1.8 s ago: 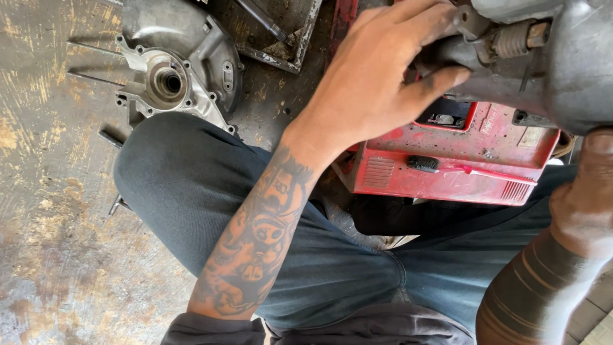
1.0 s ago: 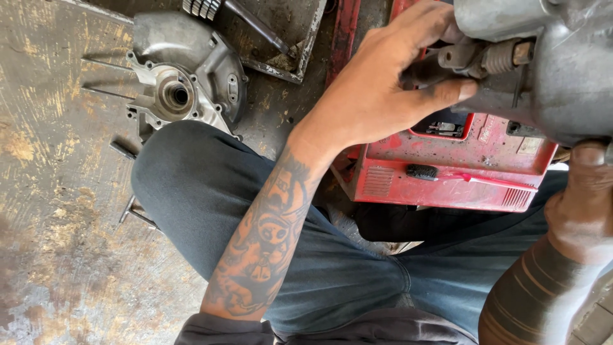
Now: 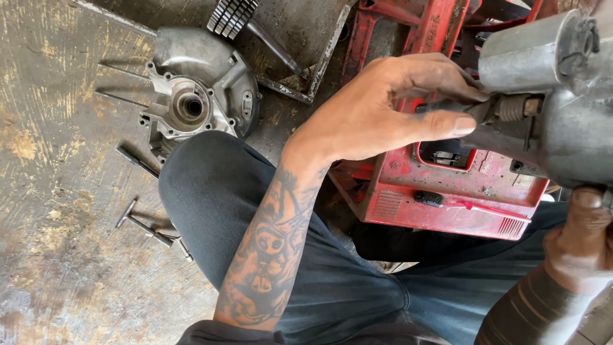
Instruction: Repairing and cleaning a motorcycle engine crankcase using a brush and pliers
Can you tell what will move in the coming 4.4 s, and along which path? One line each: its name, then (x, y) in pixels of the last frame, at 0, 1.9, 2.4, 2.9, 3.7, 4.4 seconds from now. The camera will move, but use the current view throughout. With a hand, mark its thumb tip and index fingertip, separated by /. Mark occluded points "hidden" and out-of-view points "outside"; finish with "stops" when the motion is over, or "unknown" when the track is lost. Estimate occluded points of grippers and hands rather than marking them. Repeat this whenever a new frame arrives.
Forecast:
grey aluminium crankcase half with mounting arm: (577, 110) (541, 107) (503, 109) (491, 115) (555, 116) outside
left hand: (462, 131)/(476, 111) (465, 110)/(480, 83) (451, 116)/(466, 90) (458, 111)/(452, 104) (443, 107)/(428, 92) (426, 107)/(463, 76)

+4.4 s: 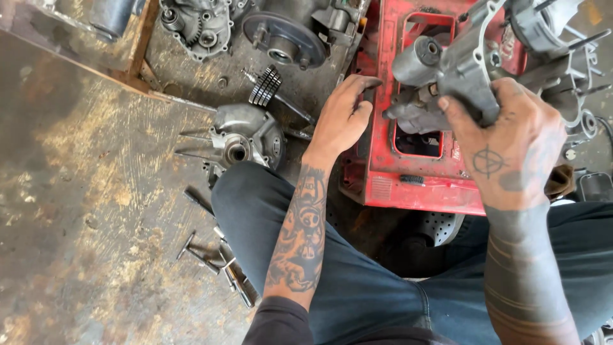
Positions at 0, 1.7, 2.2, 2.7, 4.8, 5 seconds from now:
grey aluminium crankcase half with mounting arm: (508, 62) hidden (420, 67) (495, 94) (563, 108) (563, 108)
pliers with green and yellow handles: (504, 166) (504, 166) (504, 166) (504, 166) (504, 166) (462, 159)
left hand: (361, 107)/(378, 83) (361, 103)/(370, 89) (365, 101)/(370, 88) (405, 109)/(403, 82) (210, 103)/(231, 63) (427, 117)/(431, 55)

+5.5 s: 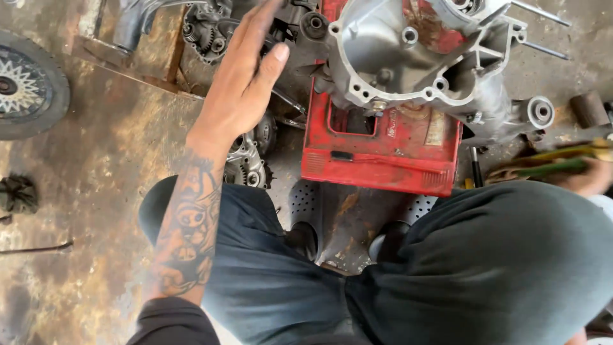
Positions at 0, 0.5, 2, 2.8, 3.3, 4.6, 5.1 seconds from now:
pliers with green and yellow handles: (546, 163) hidden (314, 154) (318, 158) (322, 167) (327, 170) (331, 167)
left hand: (284, 52)/(279, 2) (268, 46)/(270, 11) (294, 80)/(297, 74) (299, 70)/(313, 36) (305, 75)/(314, 40) (312, 77)/(317, 44) (317, 78)/(324, 46)

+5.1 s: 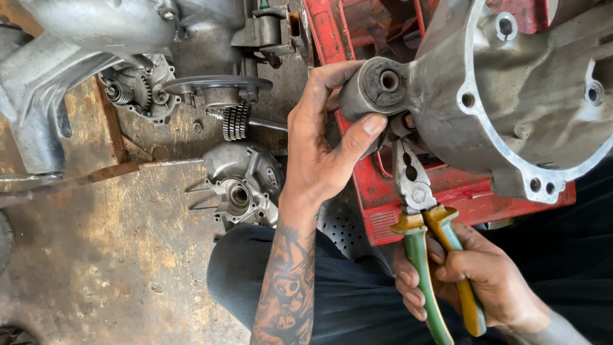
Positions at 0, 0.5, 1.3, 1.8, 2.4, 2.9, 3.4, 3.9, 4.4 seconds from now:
pliers with green and yellow handles: (421, 215) (420, 217) (404, 213) (405, 214) (408, 220) (409, 219) (417, 220) (423, 231) (462, 251)
left hand: (383, 125)/(367, 71) (377, 125)/(361, 74) (362, 126)/(344, 73) (368, 126)/(350, 74) (374, 132)/(359, 81) (368, 132)/(352, 83) (337, 130)/(340, 76) (379, 154)/(365, 106) (374, 134)/(360, 112)
right hand: (447, 280)/(434, 256) (448, 282)/(415, 247) (433, 278)/(387, 246) (426, 277)/(420, 257) (421, 278)/(390, 253) (423, 276)/(394, 254) (438, 279)/(420, 252) (437, 292)/(414, 261) (469, 303)/(447, 272)

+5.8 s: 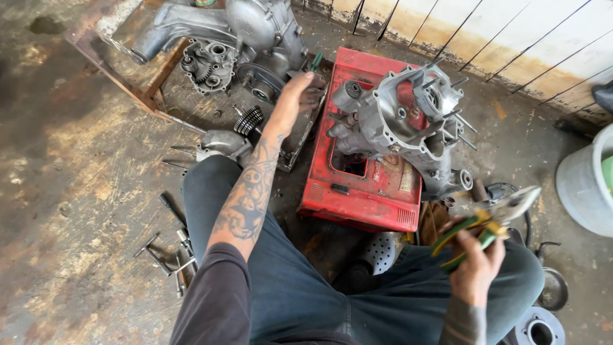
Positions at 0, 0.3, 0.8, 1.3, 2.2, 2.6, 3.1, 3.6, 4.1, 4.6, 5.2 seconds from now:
pliers with green and yellow handles: (487, 226) (502, 177) (480, 195) (359, 195) (377, 206) (379, 194) (382, 188) (382, 179) (380, 187) (375, 192) (382, 190)
left hand: (309, 78)/(320, 79) (348, 89)/(360, 89) (342, 86)/(356, 92) (353, 100)/(364, 112) (368, 127)/(377, 125) (366, 128)/(379, 123) (364, 134)/(378, 132) (363, 134)/(376, 134) (361, 136)/(376, 134) (363, 134)/(377, 133) (365, 134)/(380, 132)
right hand: (463, 235)/(475, 213) (478, 178)/(489, 174) (440, 227)/(461, 190) (337, 229)/(344, 205) (370, 237)/(380, 211) (376, 224)/(395, 196) (382, 213)/(393, 190) (385, 206)/(393, 183) (385, 212)/(389, 190) (377, 216)/(386, 193) (382, 220)/(391, 196)

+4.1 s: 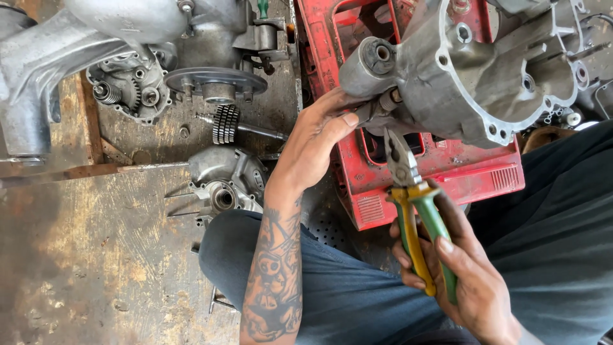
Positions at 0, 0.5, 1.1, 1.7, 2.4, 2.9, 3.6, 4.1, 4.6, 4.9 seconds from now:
pliers with green and yellow handles: (411, 192) (407, 199) (414, 187) (411, 244) (406, 216) (399, 195) (410, 183) (405, 187) (402, 195) (401, 195)
left hand: (348, 123)/(366, 100) (351, 125)/(368, 98) (354, 126)/(372, 97) (378, 137)/(370, 100) (339, 145)/(356, 91) (354, 141)/(368, 100) (360, 137)/(363, 106) (365, 126)/(361, 106) (368, 131)/(366, 107) (369, 130)/(367, 108)
right hand: (440, 244)/(424, 184) (428, 248)/(421, 185) (436, 245)/(428, 184) (436, 293)/(421, 235) (443, 297)/(425, 260) (432, 284)/(401, 232) (449, 274)/(401, 212) (433, 276)/(424, 233) (426, 272)/(422, 238) (426, 277)/(411, 237)

